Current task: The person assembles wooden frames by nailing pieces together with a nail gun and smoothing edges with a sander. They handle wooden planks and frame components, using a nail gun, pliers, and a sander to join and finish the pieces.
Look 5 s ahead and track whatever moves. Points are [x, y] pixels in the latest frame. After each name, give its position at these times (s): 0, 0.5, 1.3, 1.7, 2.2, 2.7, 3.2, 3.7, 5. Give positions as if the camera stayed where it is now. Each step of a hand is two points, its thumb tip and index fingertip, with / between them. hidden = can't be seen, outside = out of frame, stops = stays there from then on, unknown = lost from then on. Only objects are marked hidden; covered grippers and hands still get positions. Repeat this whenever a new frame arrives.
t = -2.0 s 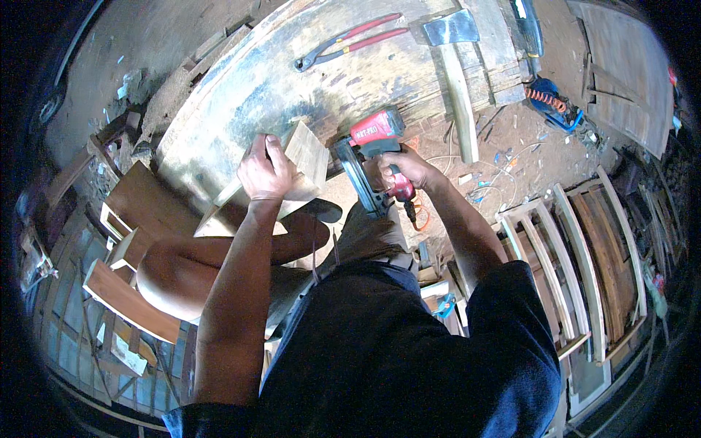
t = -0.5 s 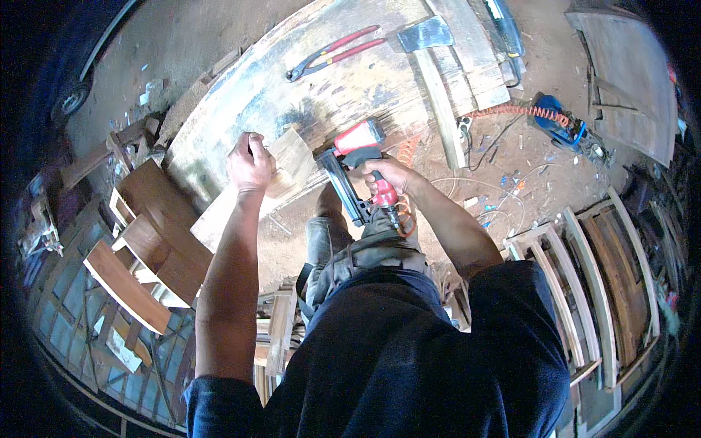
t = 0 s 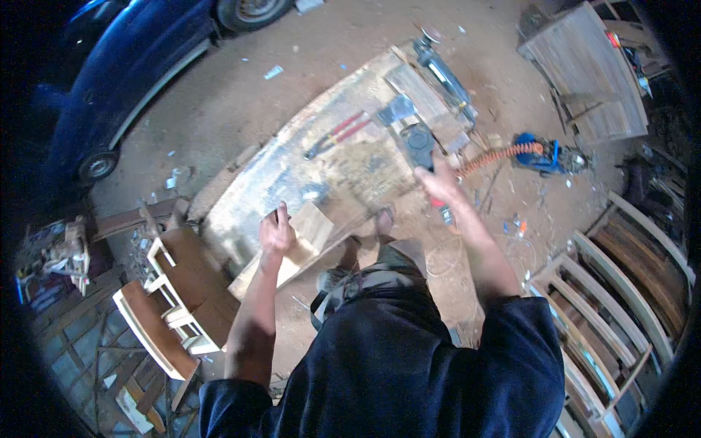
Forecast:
red pneumatic nail gun: [422, 159] [415, 123] [415, 123] [415, 123] [415, 123] [415, 123] [415, 123] [415, 123] [335, 171]
pale wooden box frame: [290, 243] [249, 260] [238, 277] [239, 278] [238, 280] [240, 280] [236, 280] [249, 256] [277, 259]
wooden-handled hatchet: [401, 118] [386, 145] [353, 204] [252, 245] [264, 326] [255, 251] [298, 185] [377, 149] [328, 136]
orange coiled air hose: [487, 159] [487, 179] [487, 179] [487, 179] [487, 179] [487, 179] [487, 179] [487, 179] [405, 216]
left hand: [284, 215]/[281, 205] [190, 245]/[220, 245] [230, 247]/[237, 231] [227, 246]/[236, 233] [230, 248]/[236, 233] [223, 251]/[227, 233] [201, 315]/[195, 307] [290, 244]/[273, 240] [279, 218]/[276, 217]
right hand: [417, 169]/[420, 158] [398, 157]/[406, 139] [382, 213]/[372, 202] [275, 245]/[279, 230] [276, 317]/[276, 289] [266, 270]/[291, 259] [295, 216]/[306, 201] [367, 141]/[377, 132] [337, 198]/[339, 191]

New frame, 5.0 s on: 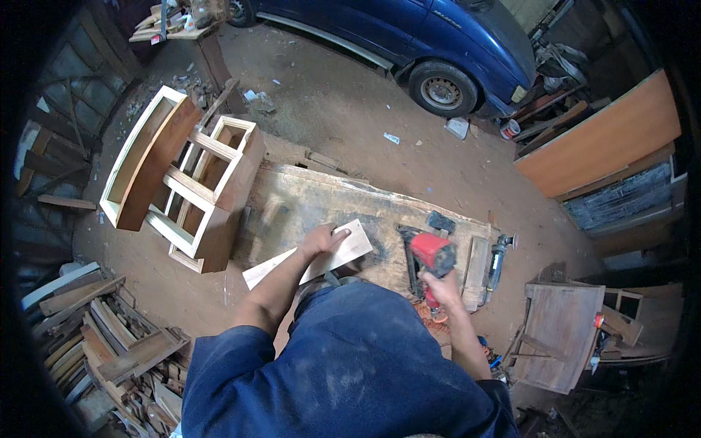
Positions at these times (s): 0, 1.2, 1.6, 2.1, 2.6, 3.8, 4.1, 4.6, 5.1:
red pneumatic nail gun: [429, 260] [379, 240] [378, 245] [378, 250] [377, 249] [435, 267] [427, 266] [410, 276] [410, 278]
pale wooden box frame: [310, 256] [309, 259] [311, 258] [313, 261] [315, 263] [309, 261] [287, 250] [181, 196] [177, 185]
orange coiled air hose: [440, 318] hidden hidden hidden hidden [441, 321] [445, 326] [453, 334] [460, 341]
left hand: [353, 239]/[337, 232] [348, 254]/[341, 233] [349, 254]/[337, 237] [369, 232]/[356, 234] [370, 233]/[359, 238] [327, 248]/[309, 251] [300, 243]/[280, 241] [204, 201]/[176, 193] [205, 164]/[196, 162]
right hand: [421, 274]/[425, 272] [384, 260]/[389, 252] [385, 265]/[389, 256] [388, 272]/[391, 266] [388, 271]/[390, 265] [432, 277]/[443, 269] [423, 276]/[435, 267] [412, 282]/[416, 278] [406, 286]/[409, 287]

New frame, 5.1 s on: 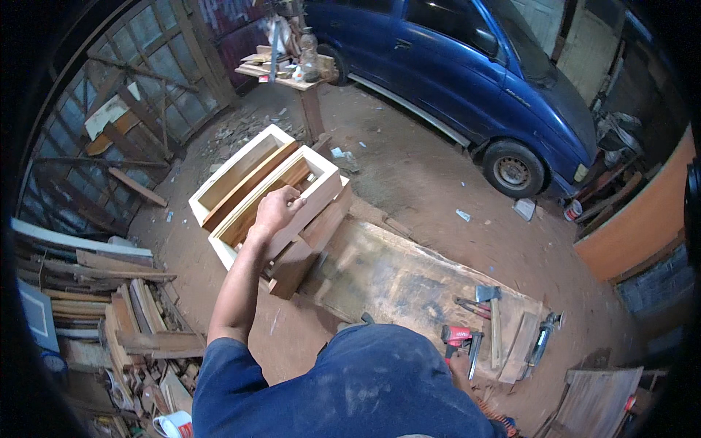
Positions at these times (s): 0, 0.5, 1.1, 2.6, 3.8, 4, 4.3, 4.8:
red pneumatic nail gun: [460, 342] [462, 342] [462, 342] [462, 342] [460, 344] [479, 340] [520, 398] outside
orange coiled air hose: [491, 414] [484, 402] [484, 402] [484, 402] [484, 402] [495, 403] [494, 425] [477, 402]
left hand: [304, 202]/[296, 197] [335, 159]/[327, 160] [334, 159]/[330, 162] [450, 326]/[454, 337] [398, 341]/[399, 331] [414, 353]/[410, 342] [449, 385]/[451, 377] outside
right hand: [453, 353]/[455, 354] [453, 345]/[455, 349] [446, 296]/[449, 302] [424, 367]/[422, 370] [438, 347]/[445, 343] [453, 351]/[454, 352] [495, 388]/[488, 388] outside

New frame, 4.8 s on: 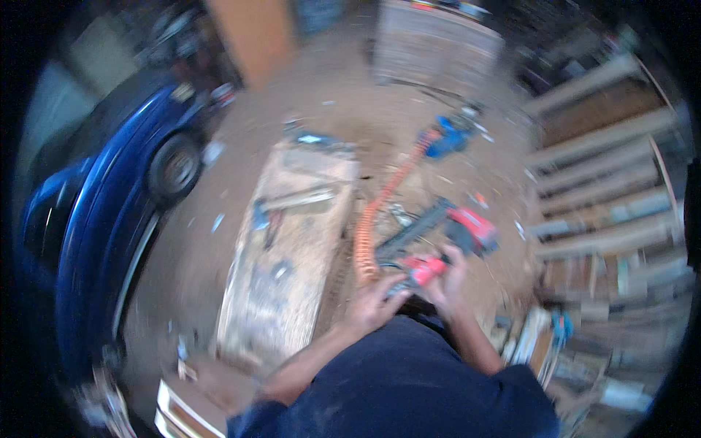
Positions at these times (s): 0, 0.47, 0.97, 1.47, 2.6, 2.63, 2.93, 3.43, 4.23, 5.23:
red pneumatic nail gun: [449, 241] [410, 322] [397, 336] [319, 412] outside outside outside outside [293, 437] [274, 405]
pale wooden box frame: [195, 416] [195, 416] [195, 416] [195, 416] [219, 424] [218, 424] [217, 425] [217, 424] [216, 425] [225, 426]
orange coiled air hose: [378, 203] [429, 170] [420, 202] [395, 260] [358, 320] [356, 320] [356, 314] [364, 320] [361, 316] [362, 288]
left hand: [406, 294]/[402, 275] [416, 297]/[402, 287] [363, 369]/[357, 365] outside outside outside outside outside outside [228, 417]/[215, 413]
right hand: [445, 246]/[439, 251] [435, 245]/[433, 251] [401, 293]/[399, 286] [354, 378]/[353, 374] outside outside outside outside/[297, 434] [318, 435]/[298, 431] [304, 401]/[289, 390]

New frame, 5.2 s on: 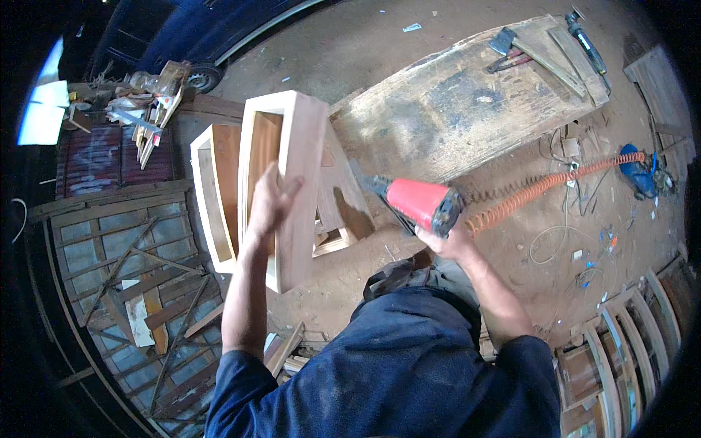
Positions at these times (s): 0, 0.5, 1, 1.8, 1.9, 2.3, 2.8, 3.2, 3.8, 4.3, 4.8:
red pneumatic nail gun: [416, 204] [380, 136] [368, 141] [395, 142] [394, 146] [378, 146] [406, 158] [448, 148] [439, 110] [390, 131] [440, 95]
pale wooden box frame: [282, 186] [290, 171] [291, 163] [292, 167] [291, 164] [291, 165] [290, 171] [243, 153] [256, 180] [240, 188] [238, 187]
orange coiled air hose: [542, 186] [532, 131] [530, 134] [536, 134] [537, 139] [532, 132] [529, 145] [545, 147] [623, 132] [656, 165] [627, 184]
left hand: [300, 177]/[286, 164] [314, 159]/[300, 155] [317, 156]/[299, 157] [314, 157]/[298, 156] [314, 156]/[297, 155] [315, 156]/[296, 155] [310, 190]/[295, 182] [221, 147]/[229, 150] [226, 183]/[231, 175] [218, 195]/[225, 185] [181, 213]/[197, 184]
right hand: [414, 229]/[412, 203] [380, 160]/[380, 138] [371, 167]/[366, 145] [392, 164]/[389, 140] [392, 167]/[389, 143] [380, 166]/[378, 142] [408, 178]/[404, 158] [446, 167]/[446, 163] [468, 139]/[444, 116] [425, 159]/[423, 140] [456, 148]/[446, 134]

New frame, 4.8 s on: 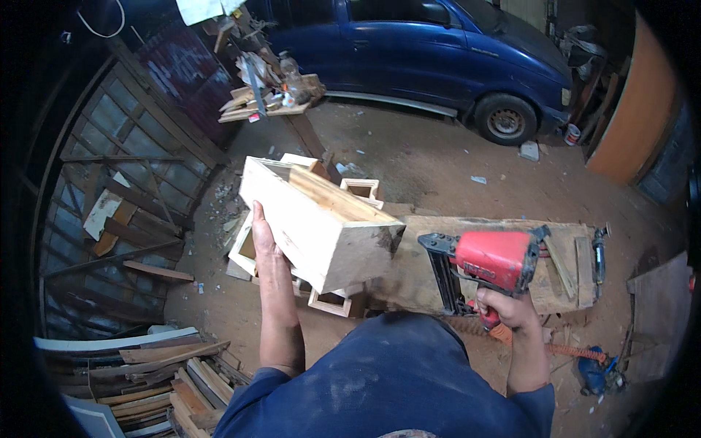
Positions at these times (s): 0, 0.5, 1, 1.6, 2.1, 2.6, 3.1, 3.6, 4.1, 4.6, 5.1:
red pneumatic nail gun: [485, 265] [463, 283] [412, 306] [396, 317] [467, 285] [452, 285] [451, 291] [455, 300] [453, 308] [483, 322] [466, 324]
pale wooden box frame: [318, 224] [327, 210] [326, 208] [325, 206] [318, 205] [320, 208] [320, 214] [318, 217] [318, 217] [311, 222] [275, 225]
orange coiled air hose: [559, 349] [560, 351] [535, 352] [533, 349] [558, 348] [554, 347] [555, 347] [554, 354] [557, 354] [564, 368] [561, 367]
right hand: [476, 296]/[474, 286] [446, 315]/[443, 299] [406, 343]/[407, 301] [397, 352]/[399, 297] [439, 321]/[449, 296] [433, 324]/[442, 300] [432, 333]/[440, 309] [433, 337]/[443, 313] [436, 338]/[448, 317] [465, 352]/[463, 331] [461, 360]/[457, 338]

